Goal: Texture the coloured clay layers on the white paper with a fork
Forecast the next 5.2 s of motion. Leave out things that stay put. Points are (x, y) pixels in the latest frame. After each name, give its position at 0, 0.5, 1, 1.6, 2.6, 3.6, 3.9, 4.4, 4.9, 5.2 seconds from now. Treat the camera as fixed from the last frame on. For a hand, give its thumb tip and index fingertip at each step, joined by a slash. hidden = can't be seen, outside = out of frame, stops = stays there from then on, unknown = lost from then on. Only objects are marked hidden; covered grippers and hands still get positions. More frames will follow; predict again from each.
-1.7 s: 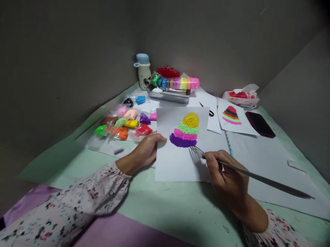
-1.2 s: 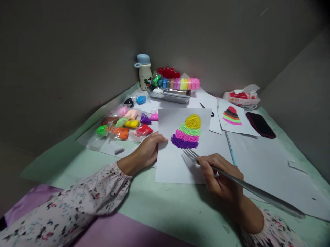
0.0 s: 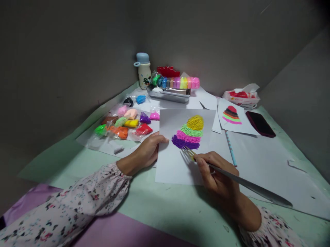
metal fork: (229, 175) (231, 175) (234, 174) (238, 173) (240, 173) (239, 178) (230, 177) (228, 175) (230, 174) (234, 173)
right hand: (200, 162)/(194, 163) (201, 162)/(196, 162) (203, 161)/(198, 162) (205, 159)/(201, 162) (207, 159)/(202, 161) (205, 162)/(200, 163) (201, 163)/(195, 164) (200, 161)/(194, 163) (201, 161)/(196, 161) (203, 160)/(198, 160)

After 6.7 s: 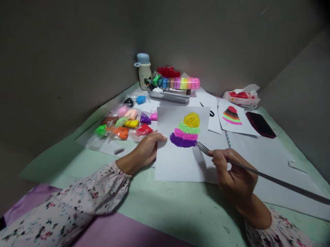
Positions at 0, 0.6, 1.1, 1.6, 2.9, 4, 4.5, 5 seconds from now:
metal fork: (253, 172) (236, 173) (234, 173) (233, 172) (240, 171) (245, 170) (255, 166) (236, 176)
right hand: (215, 156)/(209, 157) (205, 162)/(199, 162) (203, 161)/(197, 162) (203, 161)/(197, 161) (206, 159)/(201, 161) (210, 157)/(205, 161) (228, 149)/(223, 146) (208, 164)/(204, 159)

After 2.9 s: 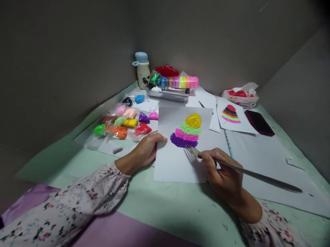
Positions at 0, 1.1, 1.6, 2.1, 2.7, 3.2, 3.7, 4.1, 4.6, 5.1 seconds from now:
metal fork: (238, 169) (243, 168) (253, 164) (234, 174) (231, 171) (229, 170) (230, 168) (232, 168) (238, 169) (232, 172)
right hand: (205, 157)/(200, 160) (208, 155)/(203, 160) (226, 148)/(221, 145) (207, 163)/(202, 158) (204, 161)/(198, 160) (203, 161)/(197, 161) (204, 159)/(199, 160) (205, 158)/(200, 160) (209, 156)/(204, 160) (204, 161)/(199, 162)

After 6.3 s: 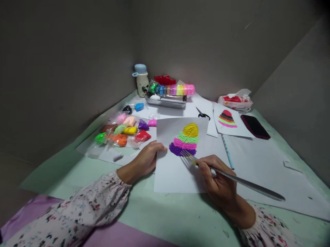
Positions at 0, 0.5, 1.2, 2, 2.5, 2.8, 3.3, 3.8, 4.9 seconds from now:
metal fork: (226, 175) (229, 174) (232, 175) (233, 179) (231, 177) (233, 177) (237, 176) (235, 176) (235, 178)
right hand: (201, 166)/(197, 166) (203, 164)/(198, 166) (206, 163)/(201, 166) (205, 166)/(201, 168) stops

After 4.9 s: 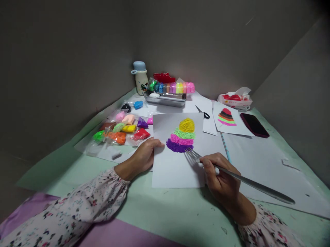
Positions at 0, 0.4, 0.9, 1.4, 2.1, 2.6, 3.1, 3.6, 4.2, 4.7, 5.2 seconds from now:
metal fork: (233, 175) (235, 173) (239, 178) (234, 177) (234, 178) (232, 175) (233, 185) (236, 176) (238, 173) (236, 177) (239, 174)

